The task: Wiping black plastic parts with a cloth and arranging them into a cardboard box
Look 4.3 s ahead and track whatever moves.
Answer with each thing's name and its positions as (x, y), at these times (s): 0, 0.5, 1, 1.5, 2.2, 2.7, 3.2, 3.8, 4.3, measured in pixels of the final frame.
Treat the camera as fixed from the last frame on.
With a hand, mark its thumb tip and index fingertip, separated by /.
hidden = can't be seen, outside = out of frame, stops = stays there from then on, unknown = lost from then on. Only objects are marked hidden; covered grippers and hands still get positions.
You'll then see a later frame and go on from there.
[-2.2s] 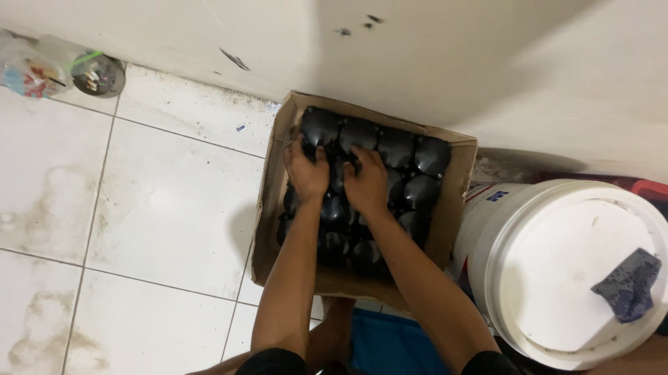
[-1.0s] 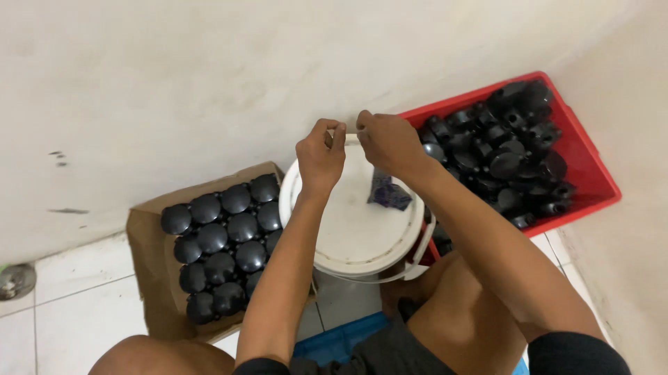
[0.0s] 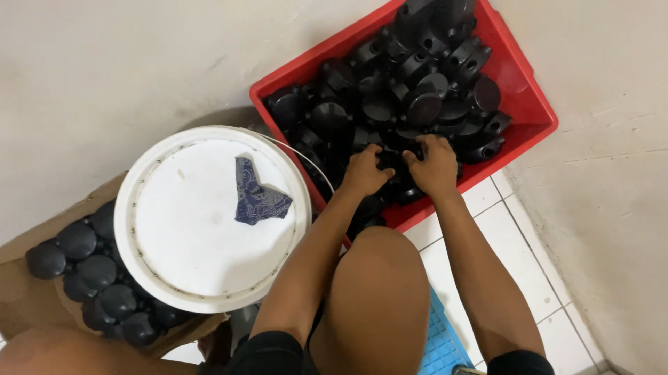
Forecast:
blue patterned cloth: (257, 196) (257, 196) (257, 196) (257, 196) (243, 201) (254, 175) (214, 219) (216, 219) (206, 215)
round black plastic part: (391, 165) (404, 165) (404, 170) (355, 140) (154, 246) (173, 244) (167, 247) stops
left hand: (391, 171)/(378, 149) (404, 183)/(393, 146) (405, 184)/(391, 147) (366, 168)/(345, 107) (176, 275)/(146, 211) (203, 268)/(144, 213) (195, 263)/(135, 213) (182, 260)/(119, 216) (184, 266)/(125, 217)
right hand: (407, 152)/(418, 141) (419, 157)/(417, 156) (417, 162)/(415, 157) (385, 131)/(379, 118) (211, 227)/(205, 207) (230, 178)/(231, 174) (188, 305)/(179, 264) (178, 305)/(180, 251) (159, 284)/(177, 227)

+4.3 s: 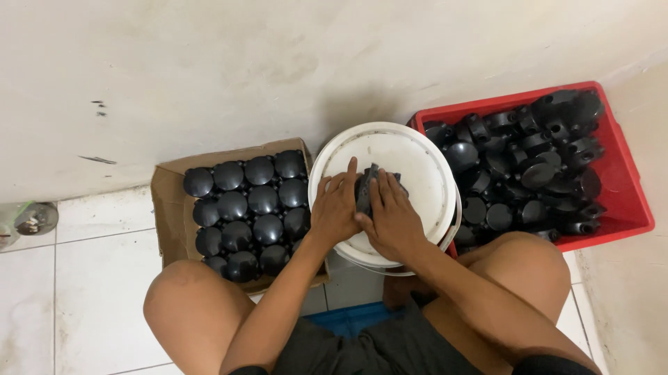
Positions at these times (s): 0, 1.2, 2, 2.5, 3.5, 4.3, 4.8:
blue patterned cloth: (376, 185) (377, 182) (380, 187) (389, 193) (382, 178) (382, 176) (383, 170)
right hand: (355, 214)/(372, 182) (357, 209)/(376, 179) (349, 231)/(356, 195) (361, 217)/(384, 186) (346, 214)/(352, 180) (346, 220)/(350, 185) (348, 206)/(355, 173)

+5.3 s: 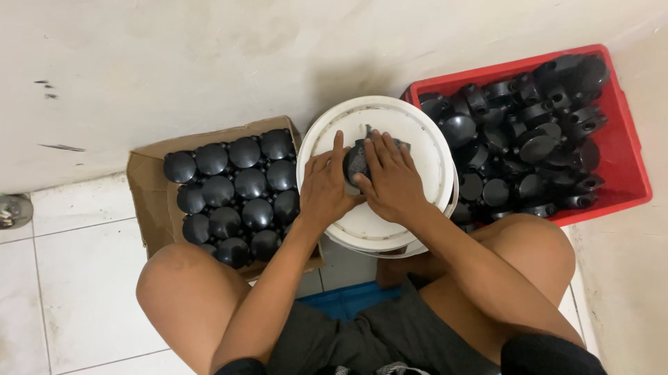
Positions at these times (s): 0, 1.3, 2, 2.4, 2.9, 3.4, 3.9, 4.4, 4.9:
blue patterned cloth: (374, 152) (373, 150) (376, 157) (368, 147) (388, 171) (384, 174) (378, 158) (367, 151) (360, 157)
left hand: (361, 190)/(338, 131) (357, 185)/(336, 134) (352, 187)/(334, 133) (356, 187)/(334, 133) (354, 190)/(338, 132) (357, 185)/(339, 132) (352, 189)/(338, 134) (361, 193)/(351, 141) (362, 186)/(346, 137)
right hand: (355, 176)/(366, 142) (340, 190)/(347, 153) (339, 208)/(344, 166) (346, 186)/(352, 148) (352, 204)/(373, 167) (351, 217)/(364, 178) (342, 206)/(347, 166) (369, 154)/(371, 136) (363, 162)/(358, 140)

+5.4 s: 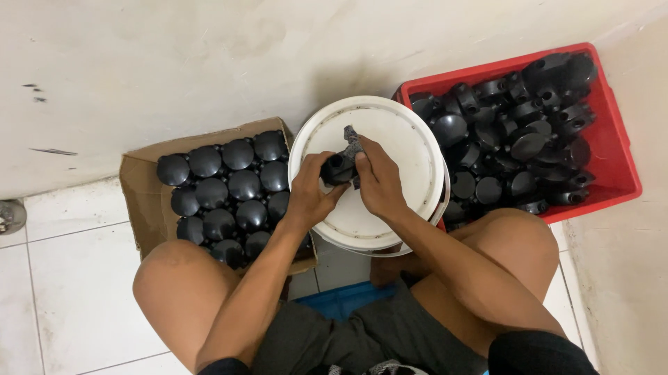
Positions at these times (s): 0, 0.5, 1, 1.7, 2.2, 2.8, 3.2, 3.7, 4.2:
blue patterned cloth: (353, 146) (359, 150) (371, 173) (361, 188) (391, 141) (376, 157) (358, 162) (376, 159) (366, 135)
round black plastic part: (338, 169) (347, 170) (338, 161) (333, 156) (343, 161) (349, 165) (345, 172) (349, 166) (346, 165)
left hand: (347, 181)/(334, 152) (349, 185)/(335, 159) (347, 180)/(318, 153) (349, 174)/(313, 148) (351, 181)/(327, 153) (354, 186)/(341, 159) stops
right hand: (364, 151)/(354, 137) (380, 145)/(351, 145) (380, 149)/(367, 155) (361, 154)/(344, 159) (396, 138)/(392, 150) (371, 165)/(372, 169) (356, 179)/(353, 171) (372, 165)/(380, 175) (368, 162)/(363, 137)

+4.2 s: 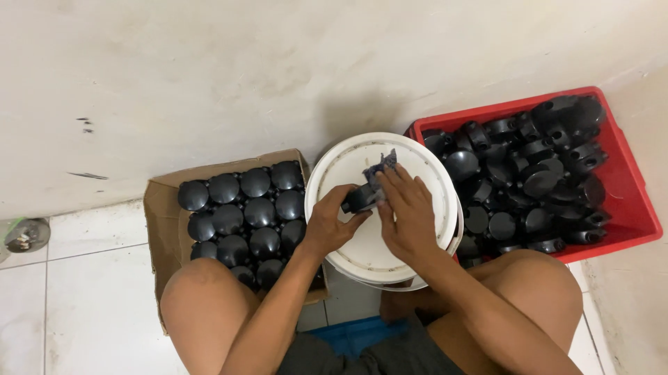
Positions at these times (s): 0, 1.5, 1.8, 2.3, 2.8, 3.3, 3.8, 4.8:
blue patterned cloth: (380, 171) (376, 181) (370, 189) (364, 180) (362, 176) (365, 177) (372, 177) (409, 188)
left hand: (366, 210)/(358, 191) (375, 211)/(361, 183) (368, 210)/(358, 179) (361, 211)/(338, 163) (358, 212)/(335, 161) (359, 211)/(339, 162) (357, 213)/(338, 163) (374, 217)/(343, 167)
right hand: (382, 197)/(377, 173) (387, 193)/(378, 175) (375, 201)/(371, 186) (346, 215)/(347, 184) (346, 214)/(344, 182) (351, 215)/(357, 181) (355, 214)/(363, 183) (371, 217)/(365, 193)

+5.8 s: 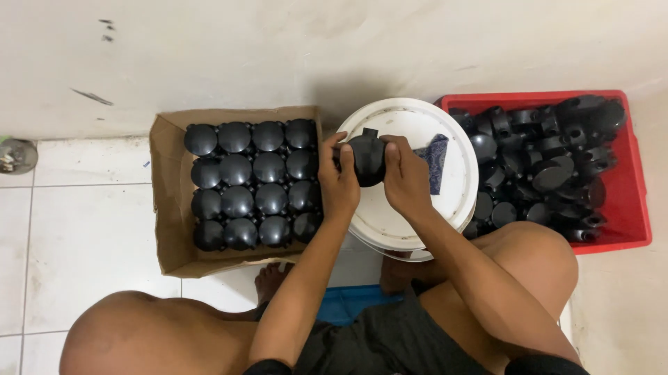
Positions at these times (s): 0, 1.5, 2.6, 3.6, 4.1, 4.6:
round black plastic part: (366, 158) (193, 186) (194, 171) (200, 171) stops
left hand: (343, 144)/(345, 130) (180, 196)/(173, 194) (190, 185)/(182, 183) (301, 98)/(320, 118) (510, 118)/(486, 146) (533, 176)/(534, 180)
right hand: (395, 143)/(379, 140) (193, 203)/(205, 186) (196, 189)/(202, 178) (324, 120)/(328, 123) (552, 123)/(556, 133) (563, 178)/(562, 181)

